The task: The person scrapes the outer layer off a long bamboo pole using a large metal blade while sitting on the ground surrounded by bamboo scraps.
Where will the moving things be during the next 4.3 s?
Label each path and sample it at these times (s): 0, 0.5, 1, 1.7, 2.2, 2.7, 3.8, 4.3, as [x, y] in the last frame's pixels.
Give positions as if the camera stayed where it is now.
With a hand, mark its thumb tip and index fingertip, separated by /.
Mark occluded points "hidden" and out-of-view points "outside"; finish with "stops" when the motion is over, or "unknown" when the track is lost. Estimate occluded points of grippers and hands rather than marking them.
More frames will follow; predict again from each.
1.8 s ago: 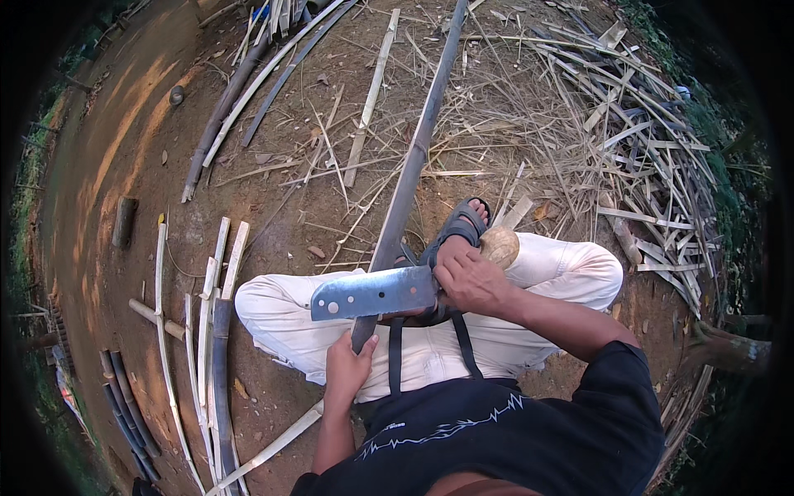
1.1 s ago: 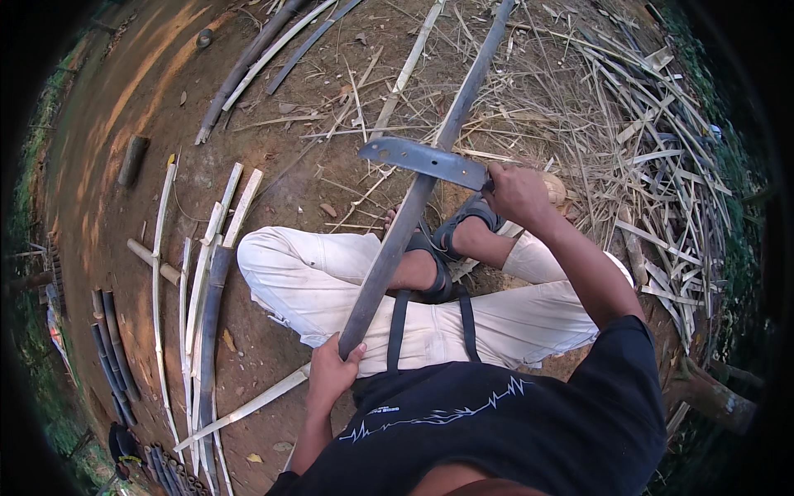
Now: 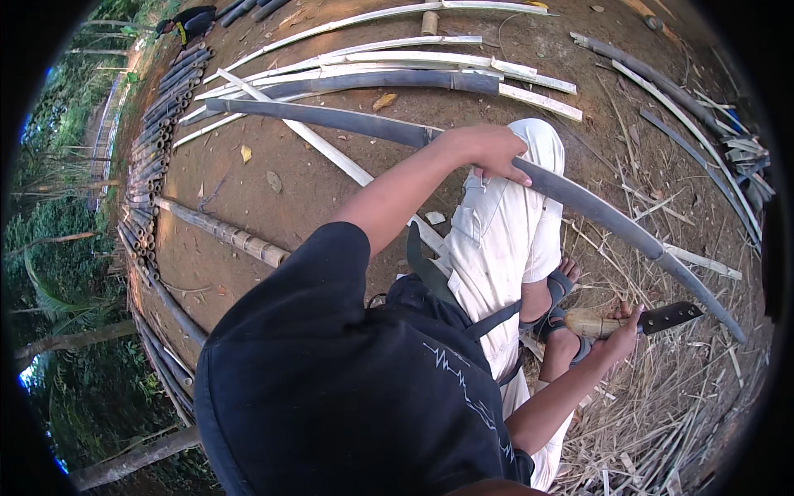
large metal blade with wooden handle: [650, 321] [626, 317] [598, 331] [590, 331] [602, 338] [587, 302] [578, 325] [559, 333]
long split bamboo pole: [478, 155] [486, 161] [584, 206] [558, 207] [628, 267] [609, 281] [564, 299] [586, 306]
left hand: [525, 183]/[506, 160] [289, 114]/[291, 139] [301, 99]/[303, 101] [270, 79]/[238, 89] [619, 274]/[605, 262] [540, 266]/[542, 241] [512, 304]/[520, 279] [504, 303]/[512, 279]
right hand: [640, 306]/[629, 308] [609, 315]/[597, 317] [581, 320]/[573, 324] [576, 316]/[570, 316] [586, 328]/[579, 327] [571, 340]/[585, 345] [572, 362]/[583, 364] [561, 367]/[573, 368]

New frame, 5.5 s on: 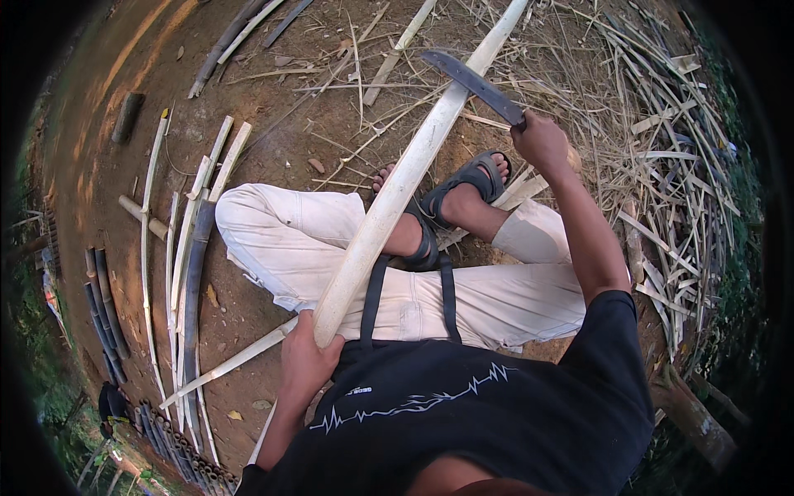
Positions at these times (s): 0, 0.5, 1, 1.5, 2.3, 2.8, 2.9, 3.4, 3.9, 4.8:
large metal blade with wooden handle: [494, 99] [470, 133] [446, 151] [436, 167] [431, 154] [384, 182] [376, 183] [404, 174] [430, 180] [521, 54]
long split bamboo pole: [385, 213] [362, 217] [371, 195] [371, 185] [363, 194] [336, 210] [332, 211] [350, 205] [383, 134] [418, 136]
left hand: [338, 334]/[315, 321] [299, 386]/[277, 371] [324, 304]/[289, 266] [368, 221]/[344, 207] [346, 304]/[320, 290] [348, 231]/[313, 221] [354, 212]/[330, 205] [364, 233]/[355, 230] [378, 245]/[370, 242] [402, 239]/[395, 234]
right hand: [511, 134]/[519, 130] [499, 152]/[507, 145] [474, 173]/[480, 164] [474, 174]/[476, 164] [474, 181]/[481, 170] [434, 195]/[438, 184] [431, 195]/[435, 183] [462, 180]/[466, 167] [485, 176]/[494, 160] [561, 96]/[571, 89]

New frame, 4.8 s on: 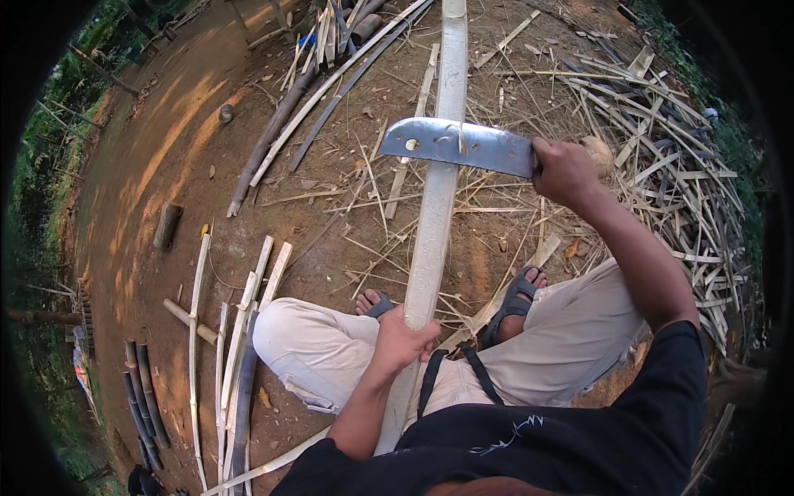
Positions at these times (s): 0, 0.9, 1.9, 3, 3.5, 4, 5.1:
large metal blade with wooden handle: [491, 149] [484, 164] [485, 96] [532, 57] [490, 82] [461, 71] [430, 238]
long split bamboo pole: [431, 242] [435, 248] [441, 247] [393, 230] [426, 236] [403, 250] [423, 177]
left hand: [434, 327]/[428, 324] [428, 362]/[424, 365] [426, 392]/[421, 395] [416, 286]/[403, 285] [446, 228]/[436, 228] [404, 330]/[407, 343] [423, 270]/[431, 285]
right hand: [531, 172]/[536, 162] [529, 164]/[526, 153] [524, 111]/[527, 101] [515, 79]/[528, 96] [447, 121]/[461, 124] [435, 108]/[444, 118] [481, 209]/[480, 201]

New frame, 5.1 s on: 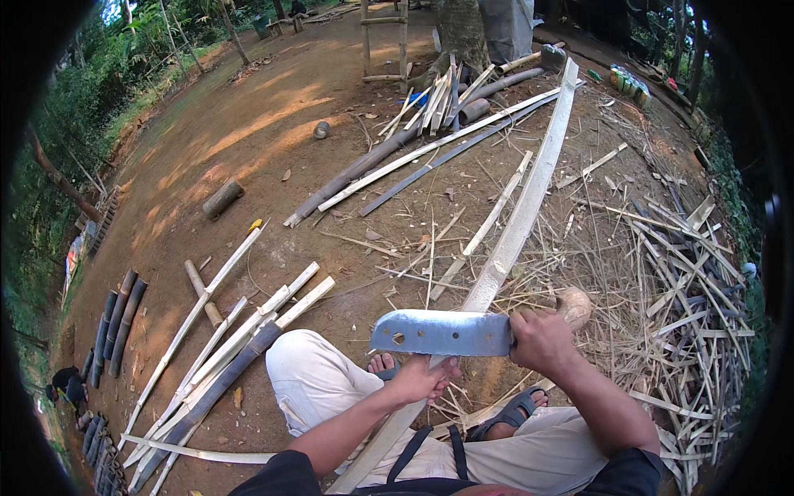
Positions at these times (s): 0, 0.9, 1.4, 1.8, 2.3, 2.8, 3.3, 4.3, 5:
large metal blade with wooden handle: [474, 334] [486, 329] [512, 282] [485, 344] [477, 339] [512, 301] [542, 243] [492, 292] [466, 331]
long split bamboo pole: [490, 280] [503, 287] [481, 313] [486, 307] [479, 304] [460, 338] [450, 331] [451, 332] [444, 346]
left hand: [458, 358]/[457, 374] [461, 365]/[453, 381] [456, 370]/[448, 384] [454, 374]/[448, 376] [448, 370]/[441, 388] [456, 363]/[451, 382] [445, 362]/[439, 380] [451, 356]/[446, 375] [449, 357]/[444, 375]
right hand: [526, 326]/[529, 318] [530, 328]/[533, 321] [548, 303]/[552, 299] [525, 341]/[527, 332] [529, 338]/[533, 328] [553, 302]/[556, 295] [558, 290]/[564, 289] [525, 316]/[534, 313] [517, 326]/[524, 321]

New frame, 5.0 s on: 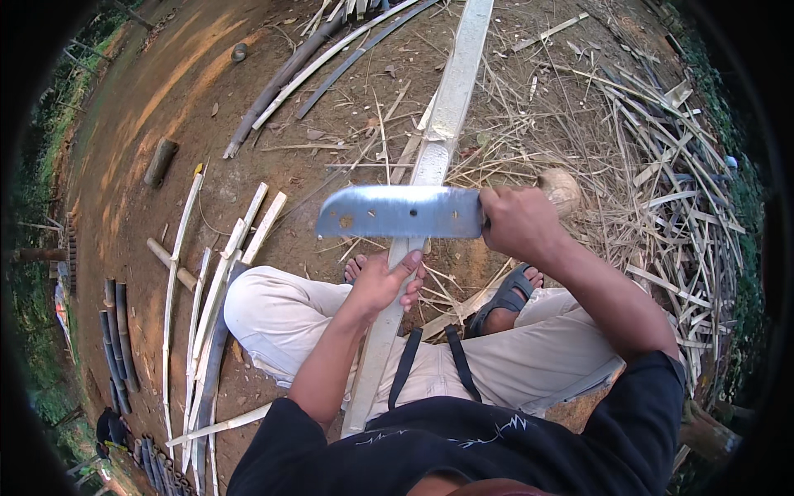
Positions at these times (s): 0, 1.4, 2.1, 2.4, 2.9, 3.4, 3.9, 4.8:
large metal blade with wooden handle: [437, 212] [475, 163] [540, 69] [451, 194] [495, 88] [478, 95] [479, 134] [479, 128]
long split bamboo pole: [414, 236] [419, 219] [417, 227] [409, 251] [408, 213] [412, 214] [436, 208] [434, 228]
left hand: [422, 247]/[422, 270] [392, 322]/[388, 339] [387, 369]/[388, 383] [383, 377]/[384, 389] [366, 403]/[363, 407] [379, 234]/[376, 233] [432, 256]/[433, 275] [420, 310]/[423, 325]
right hand: [496, 198]/[503, 192] [528, 166]/[534, 159] [558, 114]/[562, 113] [516, 159]/[518, 152] [538, 120]/[545, 112] [528, 121]/[533, 114] [523, 152]/[526, 142] [529, 152]/[532, 143]

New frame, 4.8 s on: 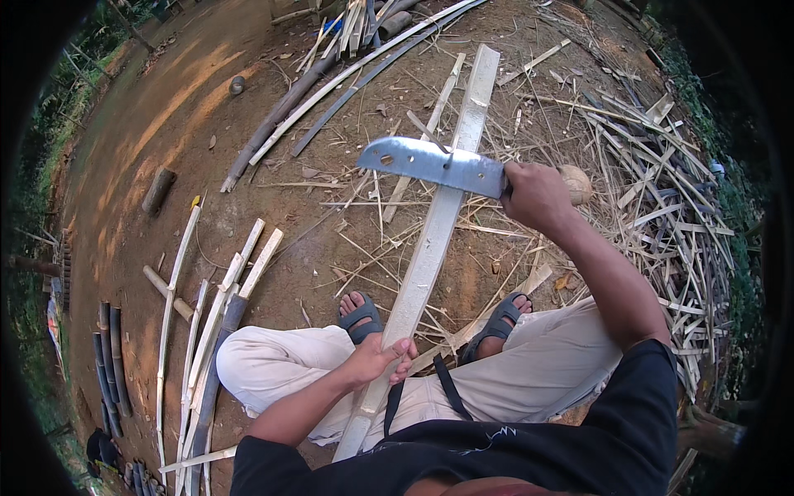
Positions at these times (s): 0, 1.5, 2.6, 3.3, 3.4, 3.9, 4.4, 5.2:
large metal blade with wooden handle: [464, 170] [464, 207] [511, 119] [507, 109] [468, 156] [457, 226] [511, 120] [536, 112]
long split bamboo pole: [424, 267] [416, 286] [424, 288] [416, 273] [414, 272] [407, 287] [422, 286] [410, 281]
left hand: [414, 344]/[418, 357] [393, 381]/[398, 391] [396, 387]/[398, 396] [389, 389]/[393, 398] [388, 389]/[393, 397] [390, 386]/[394, 396] [393, 390]/[397, 400] [387, 371]/[397, 376]
right hand: [511, 190]/[514, 181] [513, 192]/[514, 187] [537, 144]/[540, 144] [529, 147]/[537, 145] [509, 178]/[516, 172] [509, 205]/[509, 198] [537, 155]/[539, 154] [529, 143]/[539, 158]

